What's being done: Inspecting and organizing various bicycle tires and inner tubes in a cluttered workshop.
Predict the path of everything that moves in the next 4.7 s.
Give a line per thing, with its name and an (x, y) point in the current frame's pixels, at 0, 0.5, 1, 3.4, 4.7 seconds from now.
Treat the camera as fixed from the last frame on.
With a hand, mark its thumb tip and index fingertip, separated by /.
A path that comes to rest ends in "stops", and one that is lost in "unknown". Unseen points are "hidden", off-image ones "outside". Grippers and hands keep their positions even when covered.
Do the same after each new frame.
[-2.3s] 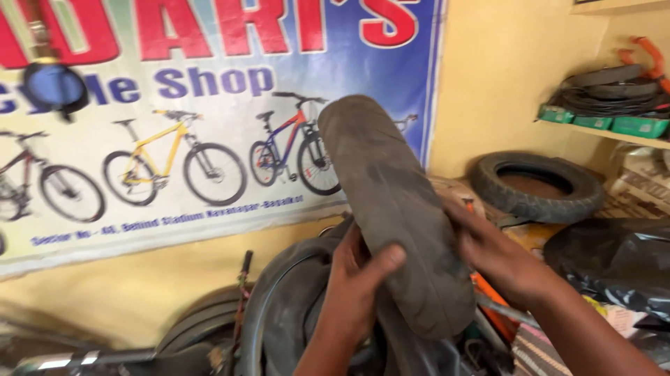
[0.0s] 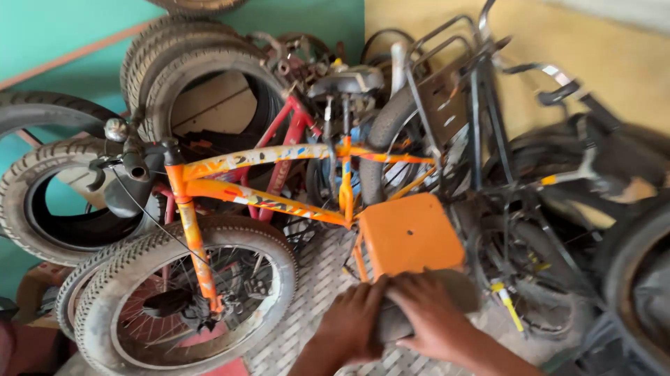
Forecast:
black bicycle frame with saddle and chrome handlebar: (523, 188) (523, 188) (523, 188) (523, 188) (509, 164)
right hand: (402, 338)/(387, 287) (408, 317)/(410, 290) (421, 291)/(429, 275) (524, 267)/(538, 259) (656, 174)/(653, 187)

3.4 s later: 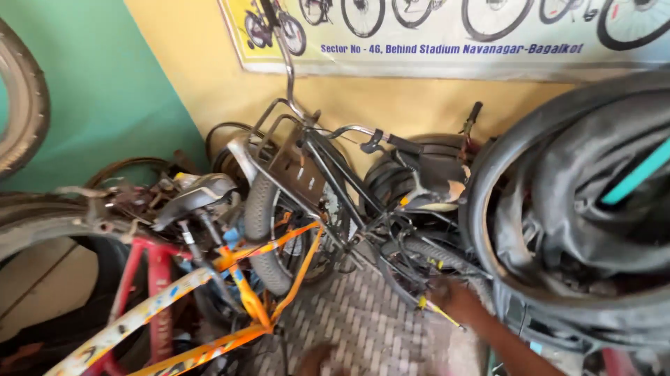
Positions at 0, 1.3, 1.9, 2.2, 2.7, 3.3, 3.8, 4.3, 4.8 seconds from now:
black bicycle frame with saddle and chrome handlebar: (372, 214) (370, 198) (359, 202) (357, 204) (338, 230) (467, 348) outside outside outside
left hand: outside/(330, 356) (317, 120)/(307, 126) (291, 126)/(295, 127) (277, 109)/(279, 107) (288, 124)/(289, 121) (439, 195)/(438, 195) outside outside outside
right hand: (428, 297)/(433, 282) (459, 176)/(463, 183) (453, 194)/(469, 197) (444, 197)/(459, 202) (463, 269)/(478, 279) outside outside unknown

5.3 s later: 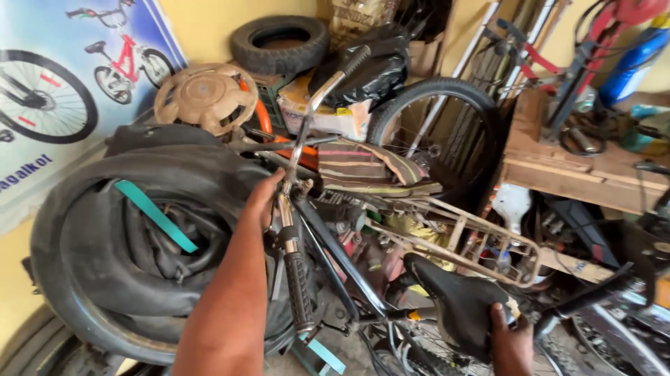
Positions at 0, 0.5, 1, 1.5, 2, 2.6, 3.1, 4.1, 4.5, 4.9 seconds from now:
black bicycle frame with saddle and chrome handlebar: (356, 282) (352, 286) (357, 301) (361, 307) (361, 307) hidden hidden hidden hidden hidden
rusty red handlebar with black grips: (66, 315) (66, 315) (66, 315) (66, 315) (66, 315) (66, 315) (69, 324) (102, 288) (93, 292) (98, 299)
left hand: (284, 169)/(291, 182) (273, 185)/(271, 184) (294, 226)/(283, 213) (290, 361)/(276, 347) outside outside outside (98, 372)/(78, 356) outside/(89, 375) outside
right hand: (494, 305)/(514, 312) (472, 290)/(495, 291) (450, 295)/(471, 274) (391, 303)/(405, 267) outside outside outside/(83, 351) (64, 297)/(61, 296) (56, 299)/(54, 300) (72, 310)/(68, 311)

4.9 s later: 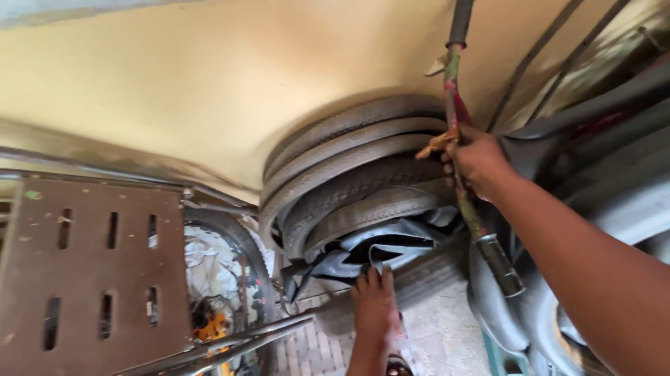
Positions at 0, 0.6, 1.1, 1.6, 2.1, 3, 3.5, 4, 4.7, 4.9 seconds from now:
ribbed tire with tan sidewall: (398, 290) (374, 320) (329, 375) outside hidden hidden hidden hidden hidden hidden
wide knobby tire: (351, 188) (351, 188) (351, 188) (351, 188) (351, 188) (351, 188) (351, 188) (351, 188) (363, 194) (362, 202)
rusty red handlebar with black grips: (456, 146) (438, 136) (438, 147) stops
thin treaded bicycle tire: (366, 211) (366, 211) (366, 211) (366, 211) (366, 211) (366, 211) (366, 211) (357, 231) (356, 238) (365, 227)
left hand: (391, 310)/(384, 266) (371, 372)/(331, 319) outside unknown
right hand: (445, 143)/(437, 140) (416, 191)/(427, 157) (367, 371)/(352, 324) outside unknown

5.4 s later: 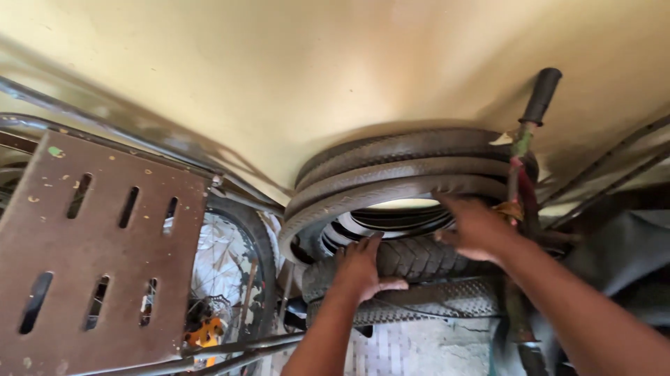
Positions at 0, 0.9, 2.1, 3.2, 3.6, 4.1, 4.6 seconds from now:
wide knobby tire: (403, 261) (331, 261) outside hidden hidden hidden hidden
worn smooth black tire: hidden hidden hidden hidden hidden (390, 200) (376, 216)
thin treaded bicycle tire: (429, 303) (388, 286) (405, 290) stops
pair of thin grey bicycle tires: (398, 180) (398, 180) (398, 180) (398, 180) (404, 195) (389, 254) (386, 259)
left hand: (406, 291)/(381, 235) (357, 287)/(333, 210) unknown
right hand: (439, 242)/(436, 195) (444, 320)/(432, 281) outside (453, 241)/(475, 197) (459, 247)/(471, 191) (405, 208)/(406, 177) (404, 219)/(385, 187)

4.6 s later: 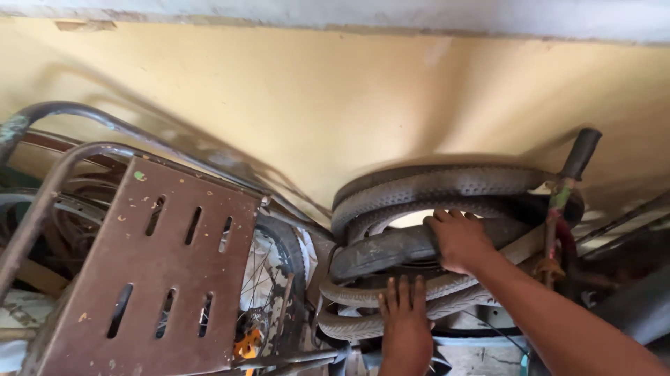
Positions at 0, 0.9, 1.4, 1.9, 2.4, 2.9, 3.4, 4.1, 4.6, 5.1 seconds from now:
worn smooth black tire: (419, 249) (355, 164) (295, 249) outside outside outside outside outside hidden hidden
pair of thin grey bicycle tires: (429, 295) (427, 279) (403, 313) stops
left hand: (432, 321)/(419, 276) (411, 305)/(379, 257) outside/(227, 342) outside unknown
right hand: (449, 254)/(430, 220) (455, 169)/(459, 63) (484, 237)/outside outside outside outside outside unknown

